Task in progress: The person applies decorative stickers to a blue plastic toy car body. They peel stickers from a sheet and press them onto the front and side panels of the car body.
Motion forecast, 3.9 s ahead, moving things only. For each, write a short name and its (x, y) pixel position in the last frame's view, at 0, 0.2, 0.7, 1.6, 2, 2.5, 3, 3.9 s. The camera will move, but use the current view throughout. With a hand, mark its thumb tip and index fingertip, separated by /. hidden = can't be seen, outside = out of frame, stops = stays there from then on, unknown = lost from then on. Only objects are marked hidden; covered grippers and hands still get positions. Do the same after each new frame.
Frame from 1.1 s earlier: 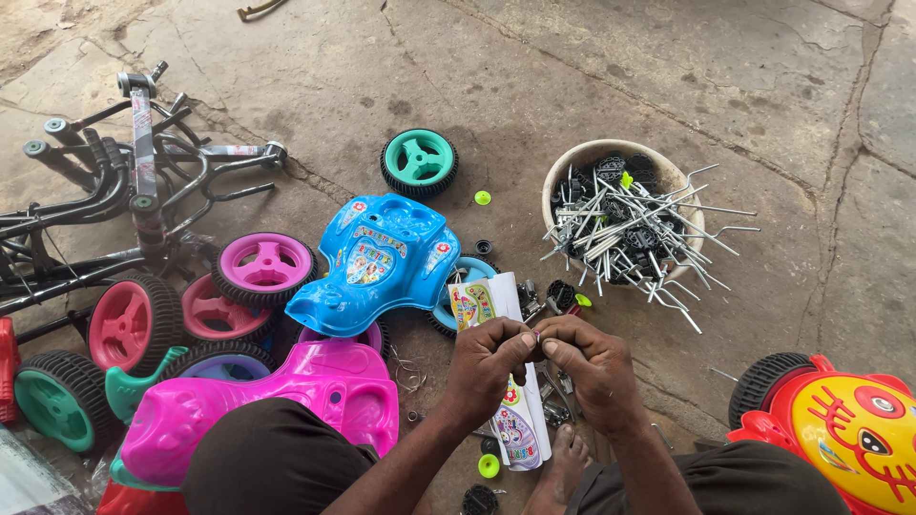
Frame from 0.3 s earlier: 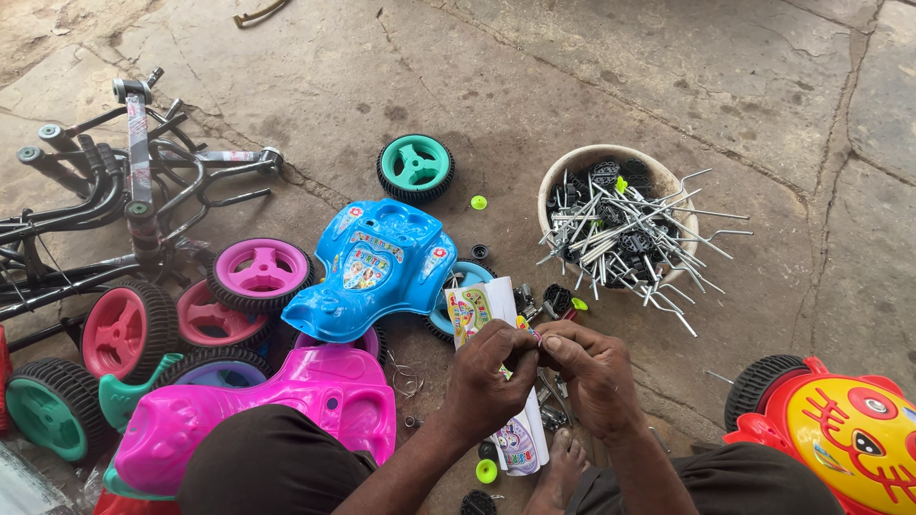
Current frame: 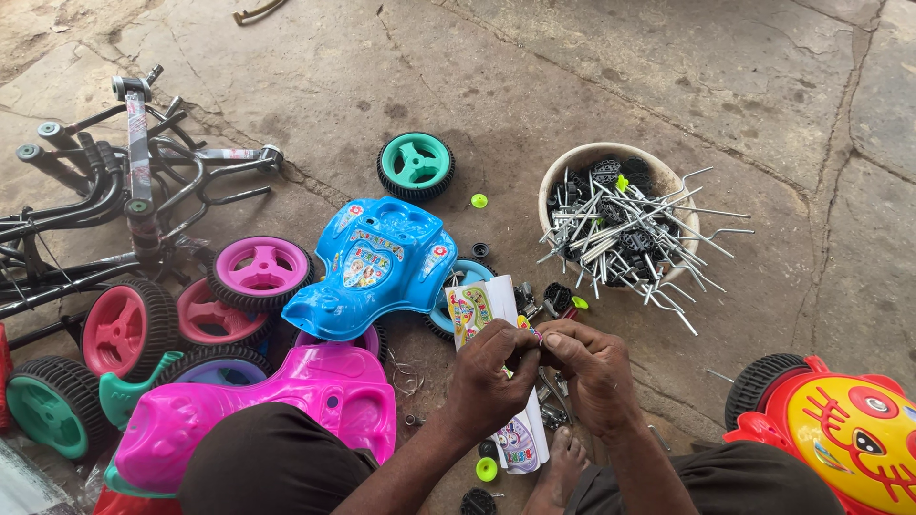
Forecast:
small decorative sticker: (535, 336) (535, 336) (533, 335) (532, 337) (531, 336) (534, 332) (527, 332) (503, 328)
left hand: (535, 351)/(533, 342) (537, 353)/(536, 342) (533, 349)/(530, 340) (531, 351)/(529, 340) (530, 352)/(529, 342) (530, 350)/(535, 338) (522, 342)/(524, 343) (483, 324)/(493, 327)
right hand: (551, 341)/(535, 338) (552, 340)/(537, 337) (552, 340)/(533, 336) (547, 342)/(532, 338) (548, 342)/(532, 339) (546, 341)/(538, 337) (536, 345)/(533, 340) (580, 326)/(589, 312)

